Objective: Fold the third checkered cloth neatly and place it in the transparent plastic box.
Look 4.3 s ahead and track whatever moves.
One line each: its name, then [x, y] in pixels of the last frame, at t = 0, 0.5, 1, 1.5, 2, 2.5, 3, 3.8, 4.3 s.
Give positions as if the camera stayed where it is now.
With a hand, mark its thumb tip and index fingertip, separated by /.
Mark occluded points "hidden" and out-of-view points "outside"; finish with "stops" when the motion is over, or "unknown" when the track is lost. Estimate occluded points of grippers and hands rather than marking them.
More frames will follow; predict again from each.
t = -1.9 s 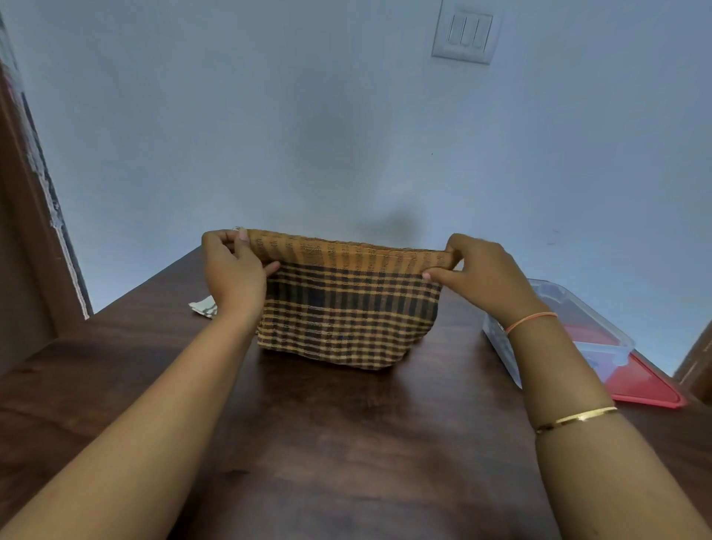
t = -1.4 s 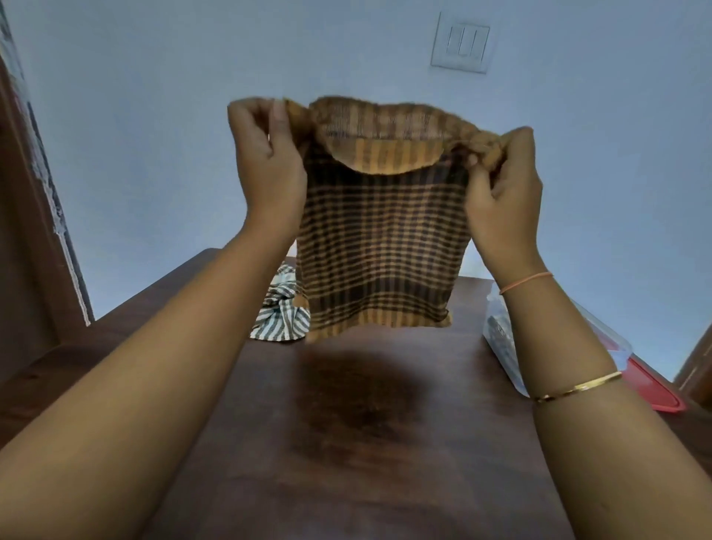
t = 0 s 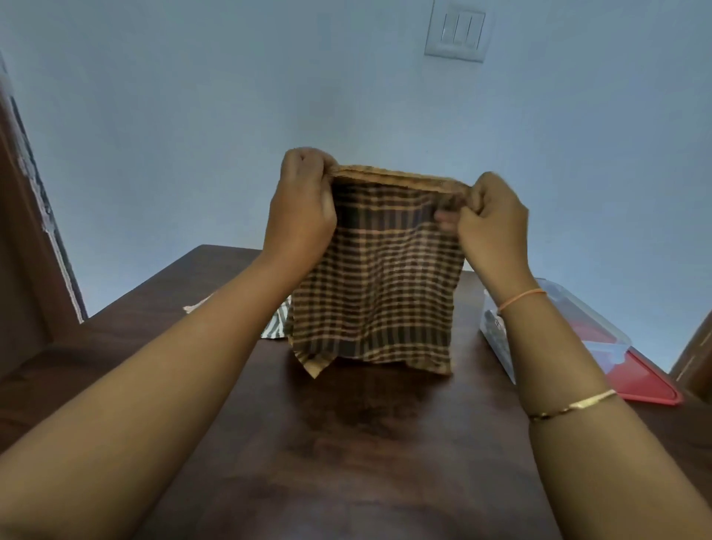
orange and black checkered cloth: [380, 273] [372, 286] [409, 207] [388, 385] [390, 383] [384, 374] [377, 373] [392, 391] [393, 401]
left hand: [321, 173]/[330, 166] [311, 193]/[326, 184] [339, 129]/[343, 127] [326, 428]/[315, 429] [460, 356]/[445, 345] [474, 377]/[448, 345] [475, 379]/[448, 343] [400, 439]/[371, 419] [318, 501]/[329, 455]
right hand: [471, 216]/[478, 211] [477, 216]/[458, 210] [538, 188]/[535, 180] [472, 403]/[470, 404] [461, 316]/[455, 317] [460, 299]/[454, 302] [434, 290]/[437, 276] [409, 383]/[438, 386] [468, 513]/[461, 469]

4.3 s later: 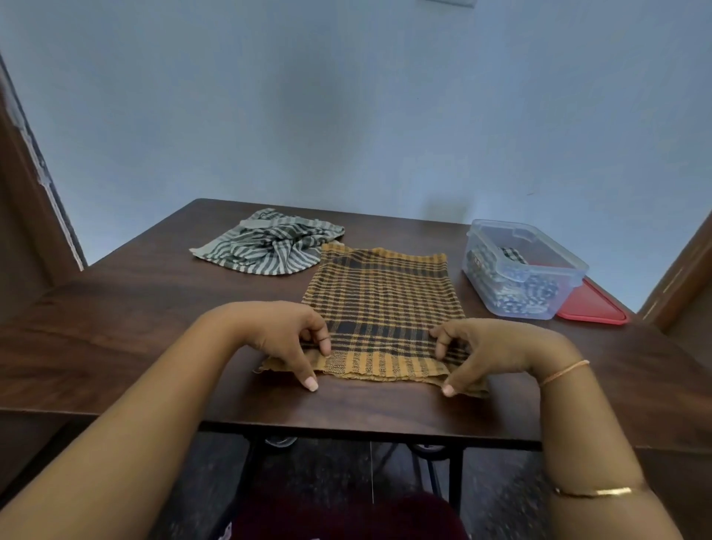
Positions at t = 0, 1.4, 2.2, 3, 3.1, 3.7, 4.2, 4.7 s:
orange and black checkered cloth: [382, 310] [389, 293] [385, 327] [383, 319] [382, 320] [373, 319] [370, 286] [382, 289]
left hand: [320, 386]/[329, 356] [307, 291]/[310, 300] [313, 268]/[310, 272] [371, 332]/[364, 313] [383, 334]/[375, 315] [475, 345]/[483, 332] [409, 288]/[418, 270] [370, 294]/[369, 290]
right hand: [441, 393]/[437, 364] [487, 305]/[492, 303] [458, 282]/[456, 287] [413, 323]/[433, 311] [419, 331]/[444, 317] [433, 288]/[432, 281] [469, 270]/[462, 263] [448, 310]/[430, 278]

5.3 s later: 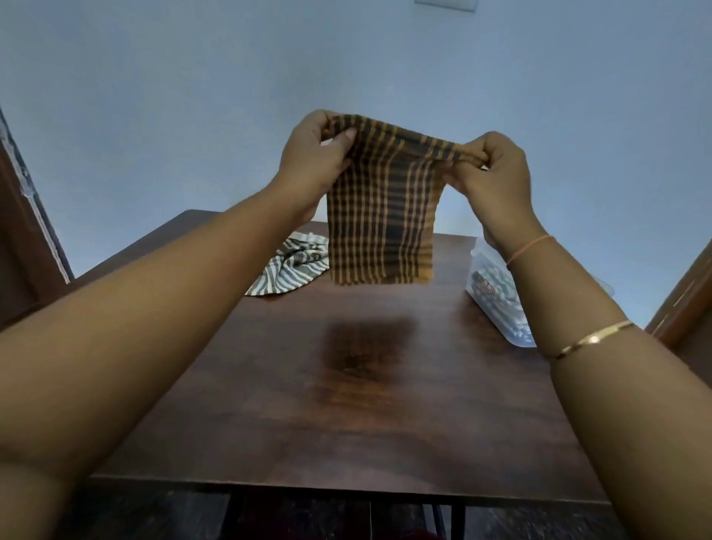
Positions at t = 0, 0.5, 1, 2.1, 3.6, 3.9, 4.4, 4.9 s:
orange and black checkered cloth: [385, 200] [390, 341] [392, 337] [384, 334] [351, 328] [358, 327] [424, 284] [546, 216]
left hand: [352, 134]/[358, 127] [341, 298]/[343, 303] [343, 291]/[335, 298] [349, 328]/[328, 306] [341, 381]/[357, 320] [352, 351]/[357, 330] [406, 229]/[419, 243] [524, 244]/[531, 238]
right hand: [454, 169]/[472, 166] [444, 315]/[452, 319] [441, 301]/[441, 305] [416, 343]/[433, 333] [361, 357]/[348, 307] [370, 374]/[357, 324] [428, 277]/[429, 256] [541, 212]/[530, 225]

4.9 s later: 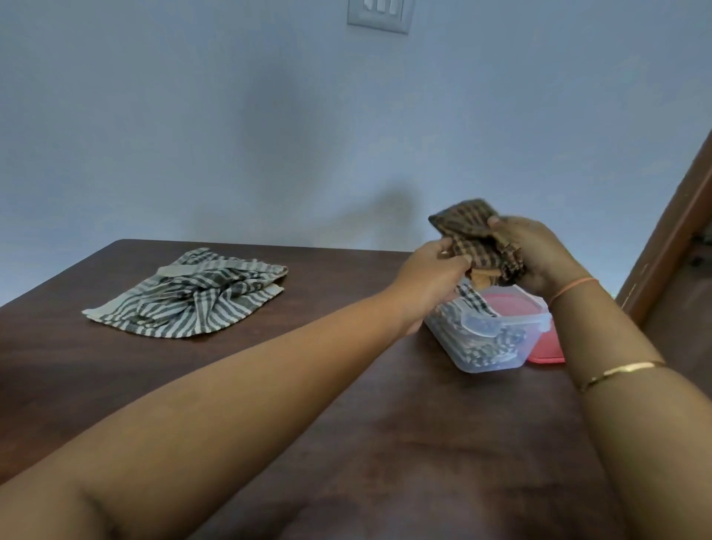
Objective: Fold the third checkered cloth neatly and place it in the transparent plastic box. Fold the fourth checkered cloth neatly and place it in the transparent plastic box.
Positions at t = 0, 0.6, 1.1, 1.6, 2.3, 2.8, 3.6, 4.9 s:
orange and black checkered cloth: [476, 239] [448, 277] [433, 303] stops
white and dark green checkered cloth: [191, 294] [191, 294] [189, 292] [179, 300] [284, 300] [280, 303] [281, 308] [267, 321]
left hand: [461, 268]/[467, 261] [436, 304]/[443, 298] [240, 309]/[242, 295] [240, 281]/[241, 277] [231, 284]/[240, 274] [251, 269]/[247, 263] [262, 252]/[263, 233] [270, 214]/[272, 208]
right hand: [479, 231]/[469, 245] [458, 283]/[454, 283] [308, 273]/[305, 280] [260, 298]/[254, 296] [337, 298]/[344, 277] [302, 272]/[296, 264] [300, 255]/[291, 250] [274, 214]/[272, 208]

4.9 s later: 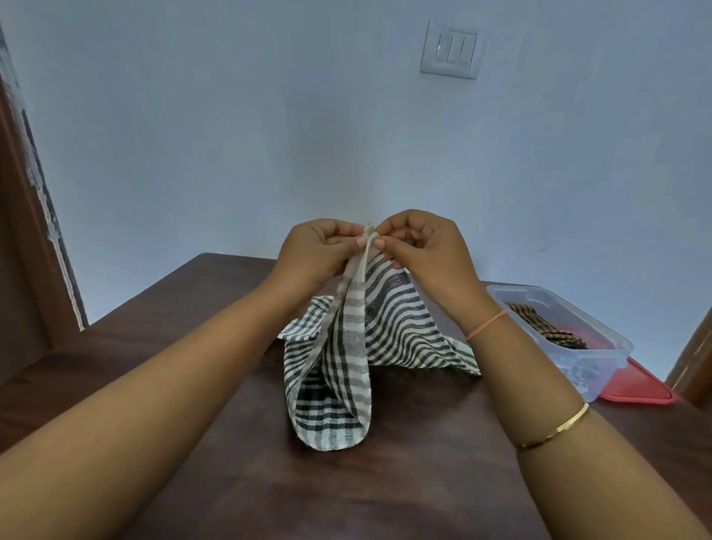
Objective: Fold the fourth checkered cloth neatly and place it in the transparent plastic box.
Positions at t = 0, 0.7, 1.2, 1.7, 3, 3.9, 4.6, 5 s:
white and dark green checkered cloth: [358, 334] [359, 336] [389, 317] [392, 319] [365, 259] [360, 243] [385, 243] [372, 347]
left hand: [367, 241]/[368, 236] [369, 251]/[375, 236] [283, 312]/[309, 293] [319, 289]/[334, 286] [233, 138]/[241, 139] [229, 78]/[241, 89] [259, 165]/[264, 166] [293, 266]/[293, 263]
right hand: [373, 241]/[375, 237] [376, 235]/[370, 217] [469, 223]/[465, 220] [484, 234]/[481, 226] [527, 145]/[529, 137] [549, 116]/[542, 115] [532, 193]/[527, 183] [456, 268]/[453, 269]

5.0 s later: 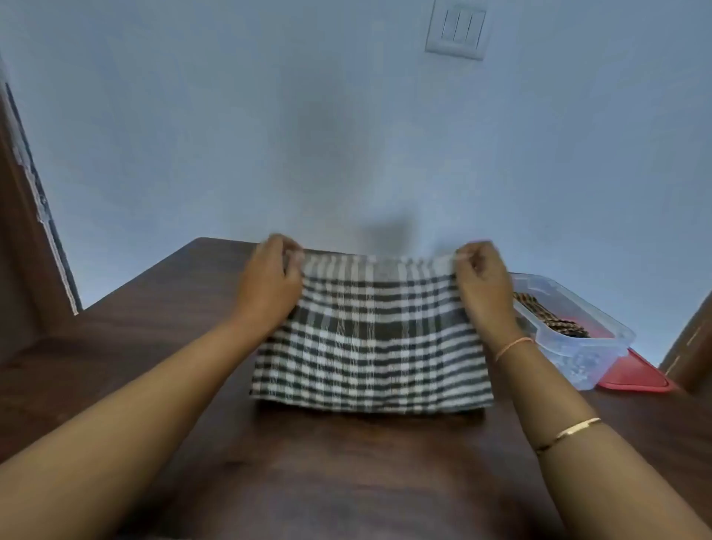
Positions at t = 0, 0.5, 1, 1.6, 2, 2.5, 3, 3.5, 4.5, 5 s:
white and dark green checkered cloth: [374, 334] [375, 364] [377, 357] [375, 354] [385, 350] [377, 351] [407, 355] [429, 362] [419, 359] [408, 359]
left hand: [294, 251]/[294, 248] [298, 292]/[299, 295] [316, 286]/[308, 265] [385, 341]/[368, 319] [299, 325]/[285, 310] [305, 296]/[303, 295] [424, 279]/[404, 269] [419, 316]/[415, 305] [422, 366]/[409, 320] [419, 392]/[392, 328]
right hand: [461, 255]/[458, 256] [453, 318]/[450, 320] [443, 314]/[457, 303] [398, 321]/[411, 306] [318, 327]/[331, 331] [278, 345]/[280, 340] [426, 337]/[419, 326] [459, 365]/[462, 355] [433, 352]/[431, 334] [412, 353]/[424, 324]

